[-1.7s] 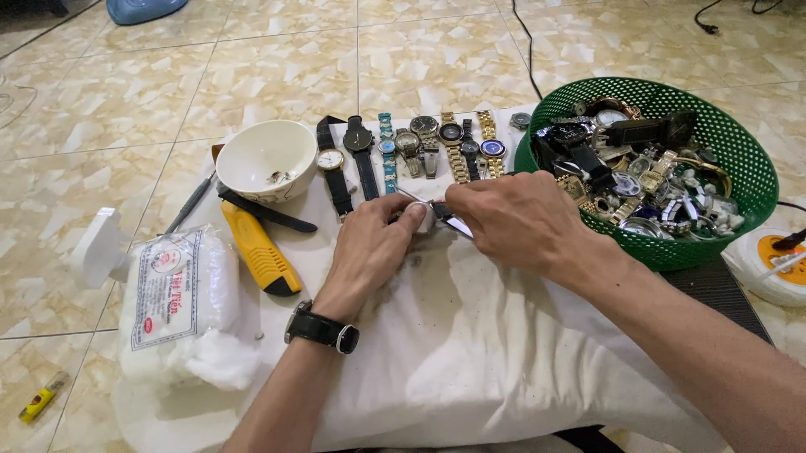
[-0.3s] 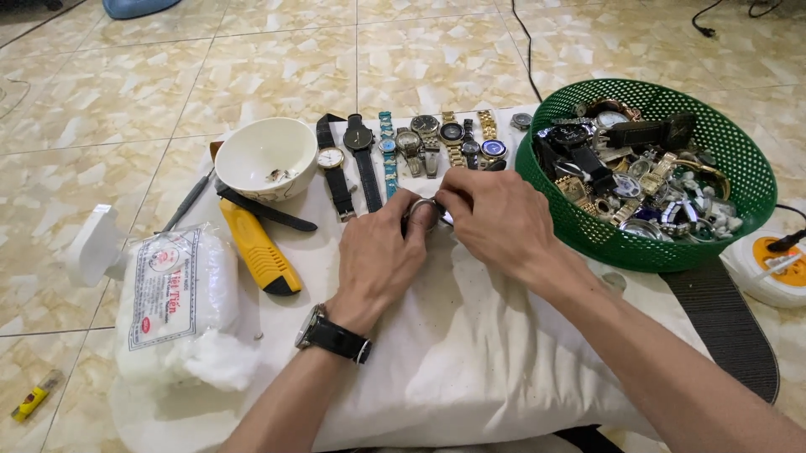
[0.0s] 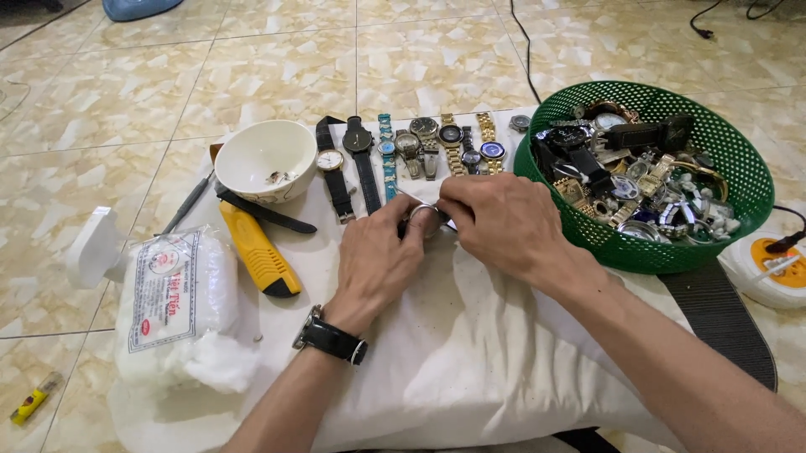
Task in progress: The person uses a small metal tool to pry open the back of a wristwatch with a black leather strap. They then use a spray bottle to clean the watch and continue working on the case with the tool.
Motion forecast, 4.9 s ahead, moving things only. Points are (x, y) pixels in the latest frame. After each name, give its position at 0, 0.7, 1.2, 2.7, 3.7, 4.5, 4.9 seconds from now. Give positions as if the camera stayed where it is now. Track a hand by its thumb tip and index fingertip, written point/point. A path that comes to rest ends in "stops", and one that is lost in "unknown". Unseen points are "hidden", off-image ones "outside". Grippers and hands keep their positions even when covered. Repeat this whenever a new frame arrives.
left hand: (423, 207)/(424, 219) (425, 216)/(431, 226) (430, 219)/(433, 223) (426, 203)/(443, 212) (433, 205)/(427, 195) (430, 203)/(427, 197) (432, 208)/(430, 201)
right hand: (451, 196)/(455, 213) (457, 208)/(461, 225) (463, 211)/(455, 226) (452, 192)/(452, 203) (447, 194)/(439, 198) (445, 193)/(442, 205) (443, 195)/(439, 206)

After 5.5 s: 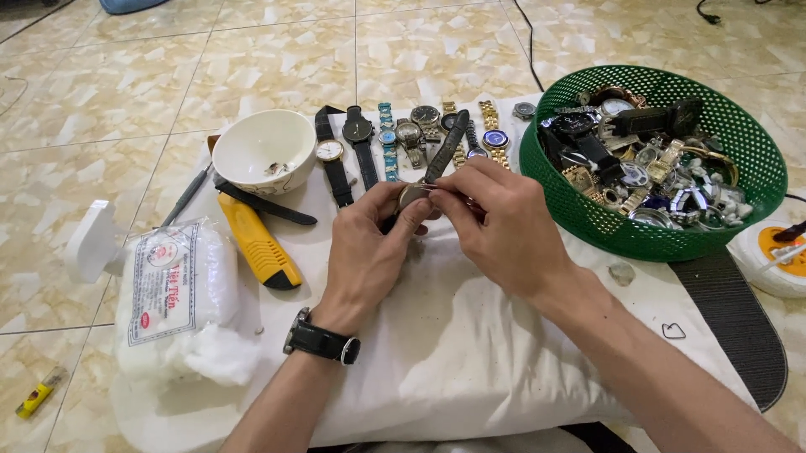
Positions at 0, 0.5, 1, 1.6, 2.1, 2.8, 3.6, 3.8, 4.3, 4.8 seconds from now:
wristwatch with black leather strap: (414, 199) (420, 207) (406, 189) (404, 186) (397, 175) (406, 197) (414, 199) (408, 205) stops
small metal tool with red handle: (441, 189) (441, 194) (446, 187) (458, 187) (447, 189) (446, 207) (442, 196) (434, 200) stops
left hand: (430, 198)/(427, 190) (435, 209)/(432, 201) (386, 179)/(413, 175) (385, 179)/(404, 172) (394, 183)/(402, 161) (396, 189)/(416, 198) (399, 176)/(407, 195) (390, 171)/(401, 188) (398, 178)/(410, 192) (394, 182)/(404, 192)
right hand: (439, 189)/(436, 195) (439, 193)/(438, 201) (446, 200)/(445, 192) (451, 187)/(452, 177) (441, 201)/(437, 192) (428, 206)/(425, 194) (437, 200)/(431, 195) (440, 201)/(430, 203) (439, 198)/(441, 206) (437, 198)/(436, 209)

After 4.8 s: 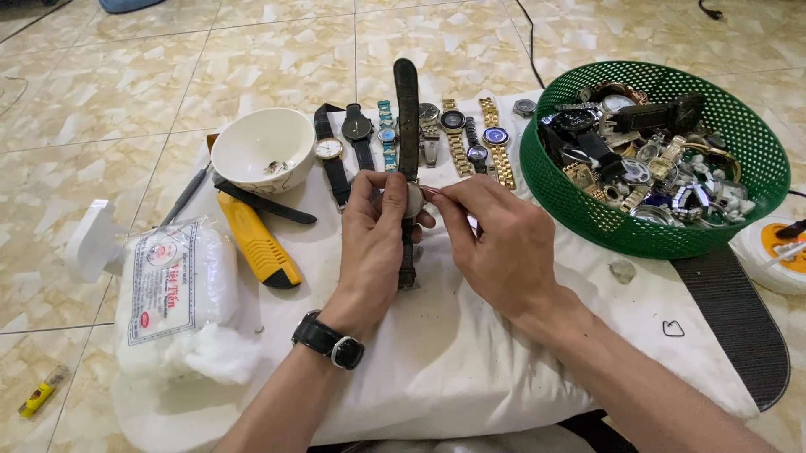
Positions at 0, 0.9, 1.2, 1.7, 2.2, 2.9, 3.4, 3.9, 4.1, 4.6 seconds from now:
wristwatch with black leather strap: (409, 200) (408, 201) (408, 202) (404, 202) (400, 200) (401, 201) (400, 200) (397, 199) (396, 199) (385, 202)
small metal tool with red handle: (432, 190) (428, 192) (427, 193) (419, 191) (417, 190) (418, 192) (417, 190) (416, 189) (415, 189) (405, 203)
left hand: (393, 176)/(404, 186) (394, 173)/(406, 182) (392, 172)/(406, 185) (388, 178)/(402, 191) (379, 174)/(397, 187) (378, 171)/(396, 187) (379, 176)/(397, 189) (373, 174)/(394, 186) (371, 171)/(393, 187) (361, 163)/(399, 191)
right hand: (436, 192)/(435, 203) (431, 196)/(429, 198) (432, 198)/(428, 199) (418, 192)/(420, 203) (420, 194)/(418, 202) (425, 194)/(423, 203) (421, 192)/(422, 199) (421, 192)/(420, 199) (419, 193)/(419, 199) (410, 203)/(403, 209)

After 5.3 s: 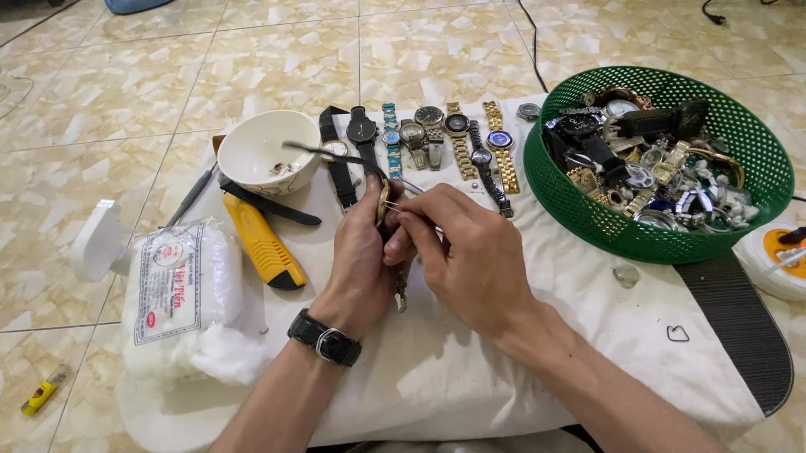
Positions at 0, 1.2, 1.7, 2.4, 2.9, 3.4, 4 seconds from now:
wristwatch with black leather strap: (383, 204) (384, 207) (384, 213) (388, 215) (392, 216) (394, 219) (400, 220)
left hand: (367, 174)/(399, 189) (370, 171)/(391, 196) (378, 176)/(394, 197) (390, 186)/(401, 204) (393, 186)/(406, 204) stops
right hand: (404, 211)/(400, 216) (411, 213)/(402, 225) (407, 212)/(401, 225) (405, 222)/(402, 235) (405, 223)/(402, 239) (408, 213)/(410, 231) (430, 229)/(424, 226)

